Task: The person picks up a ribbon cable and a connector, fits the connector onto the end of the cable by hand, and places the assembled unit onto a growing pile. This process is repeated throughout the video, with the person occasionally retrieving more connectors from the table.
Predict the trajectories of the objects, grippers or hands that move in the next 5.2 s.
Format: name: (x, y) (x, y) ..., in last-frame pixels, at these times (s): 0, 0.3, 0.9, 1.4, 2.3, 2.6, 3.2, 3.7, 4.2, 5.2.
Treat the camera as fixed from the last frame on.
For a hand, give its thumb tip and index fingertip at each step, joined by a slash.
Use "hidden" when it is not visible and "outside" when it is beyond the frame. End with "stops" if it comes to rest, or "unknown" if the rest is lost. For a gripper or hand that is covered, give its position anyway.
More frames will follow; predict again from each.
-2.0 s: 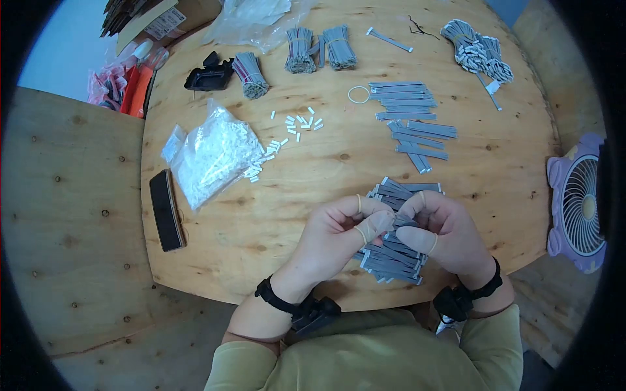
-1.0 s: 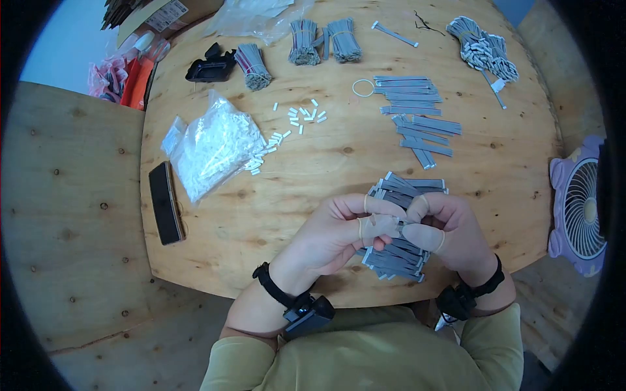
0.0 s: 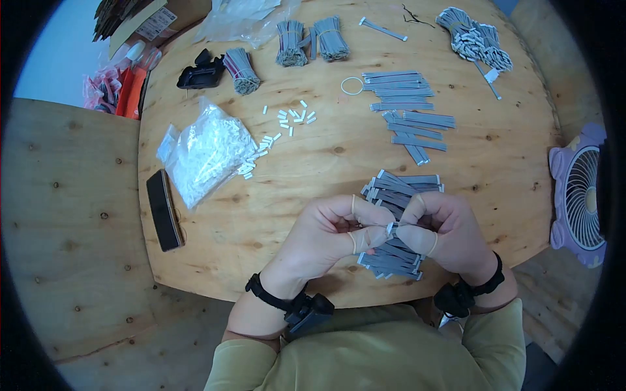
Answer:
small white connector: (390, 230) (389, 229) (392, 229) (392, 228) (392, 224) (391, 220) (390, 218) (389, 220) (387, 215) (392, 216)
right hand: (403, 235)/(406, 231) (403, 236)/(406, 232) (404, 234)/(408, 230) (407, 236)/(408, 230) (405, 234)/(407, 229) (403, 235)/(405, 229) (400, 228)/(398, 225) (398, 229)/(398, 225) (406, 220)/(403, 216) (408, 218)/(411, 221)

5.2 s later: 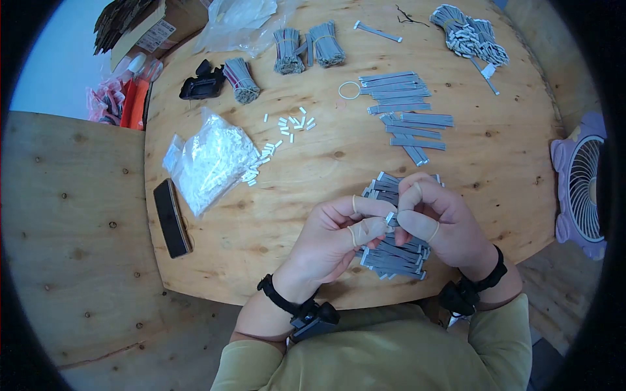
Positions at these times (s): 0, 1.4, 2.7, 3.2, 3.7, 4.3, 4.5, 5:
gray ribbon cable: (395, 222) (388, 202) (438, 166) (432, 172) (432, 172) (431, 174) (431, 175) (439, 195)
clear bag of white connectors: (212, 161) (212, 161) (212, 168) (215, 173) (220, 176) (211, 177) stops
small white connector: (389, 217) (365, 193) (415, 189) (410, 194) (409, 196) (410, 198) (410, 199) (438, 237)
left hand: (379, 226)/(387, 210) (358, 199)/(354, 198) (209, 178)/(201, 151) (213, 181)/(217, 150) (227, 187)/(228, 148) (311, 142)/(291, 98) (336, 153)/(306, 114) (281, 191)/(281, 184)
right hand: (405, 219)/(409, 221) (409, 208)/(407, 204) (456, 145)/(452, 158) (447, 150)/(443, 158) (446, 151)/(443, 159) unknown

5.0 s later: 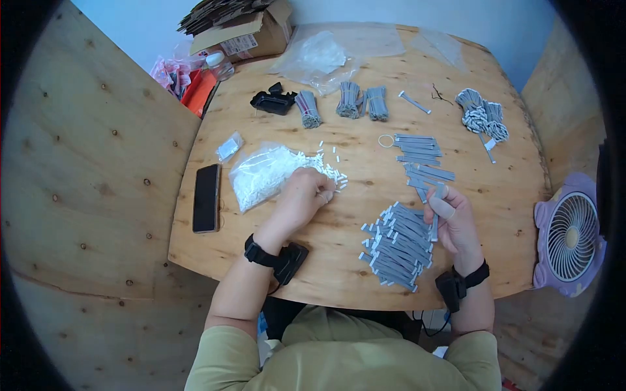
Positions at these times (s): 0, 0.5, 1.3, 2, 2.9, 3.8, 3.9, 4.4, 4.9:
gray ribbon cable: (436, 210) (426, 209) (403, 218) stops
small white connector: hidden (342, 180) (397, 215) stops
left hand: (328, 193)/(329, 188) (340, 188)/(339, 185) (394, 214)/(397, 216) (395, 218)/(400, 219) (393, 216)/(398, 216) (393, 218)/(397, 217) (392, 217)/(396, 216) (393, 218)/(397, 217) (392, 215)/(397, 210)
right hand: (434, 199)/(434, 199) (425, 206)/(426, 206) (407, 225)/(408, 223) (406, 226)/(407, 225) (405, 226)/(405, 224) (404, 226)/(404, 223) (405, 225)/(405, 220) (406, 224)/(406, 223) (410, 222)/(410, 220)

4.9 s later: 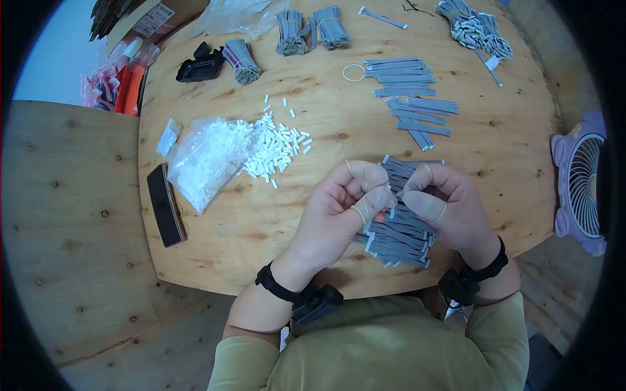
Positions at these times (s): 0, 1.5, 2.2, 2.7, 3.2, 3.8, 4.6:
gray ribbon cable: (403, 195) (406, 209) (406, 207) (405, 205) (402, 200) (400, 201) (397, 204)
small white connector: (390, 191) (398, 209) (398, 208) (397, 206) (396, 200) stops
left hand: (382, 193)/(389, 182) (385, 210)/(393, 197) (391, 218)/(394, 197) (387, 215)/(392, 197) (389, 210)/(392, 195) (385, 211)/(389, 196) (387, 204)/(389, 198)
right hand: (412, 200)/(411, 195) (409, 218)/(410, 216) (410, 216)/(412, 212) (408, 215)/(410, 213) (404, 210)/(405, 209) stops

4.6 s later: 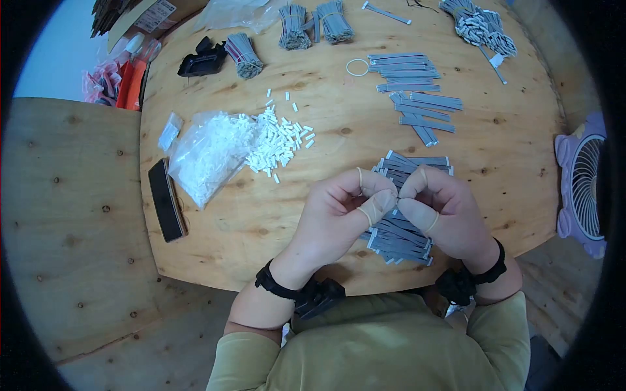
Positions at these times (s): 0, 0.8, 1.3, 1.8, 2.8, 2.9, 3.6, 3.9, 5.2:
left hand: (391, 200)/(392, 194) (387, 197)/(394, 183) (388, 203)/(395, 189) (392, 205)/(397, 190) (394, 208)/(400, 189) (395, 207)/(401, 189) (392, 207)/(398, 190) (390, 207)/(398, 192) (386, 198)/(394, 181)
right hand: (407, 208)/(407, 203) (417, 202)/(417, 202) (415, 204)/(414, 205) (413, 204)/(415, 204) (415, 207)/(418, 205) (417, 207)/(419, 205) (414, 203)/(415, 204) stops

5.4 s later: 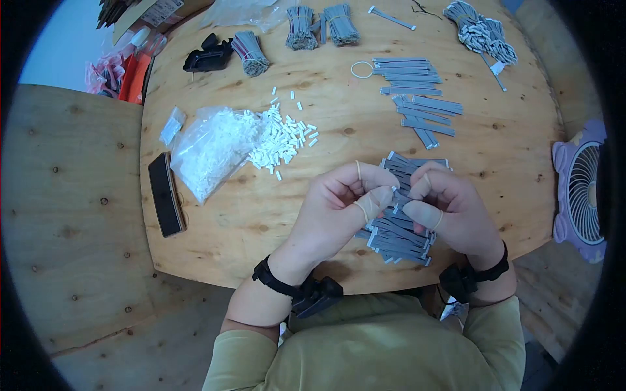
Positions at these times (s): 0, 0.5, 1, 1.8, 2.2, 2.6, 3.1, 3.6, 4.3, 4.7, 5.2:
gray ribbon cable: (404, 196) (426, 191) (416, 180) hidden hidden hidden hidden hidden hidden hidden hidden
gray ribbon cable: (428, 126) (428, 126) (428, 126) (429, 124) (416, 147) (402, 169) (390, 179) (389, 179) (385, 181) (387, 184) (388, 186)
small white connector: hidden hidden hidden (310, 140) (336, 144) (360, 158) (380, 175) (379, 172) (375, 177) (380, 180) (379, 182)
left hand: (385, 192)/(392, 181) (386, 186)/(391, 175) (372, 186)/(370, 182) (310, 147)/(305, 145) (335, 149)/(335, 141) (357, 169)/(362, 153) (374, 180)/(381, 172) (370, 174)/(379, 172) (366, 173)/(376, 163) (365, 182)/(377, 170) (368, 185)/(380, 173)
right hand: (412, 209)/(416, 207) (448, 167)/(439, 177) (440, 139)/(439, 135) (433, 129)/(440, 127) (415, 149)/(411, 139) (402, 170)/(399, 164) (393, 186)/(394, 184) (395, 187)/(393, 183) (393, 182)/(395, 184) (393, 194)/(399, 193) (396, 196)/(399, 193)

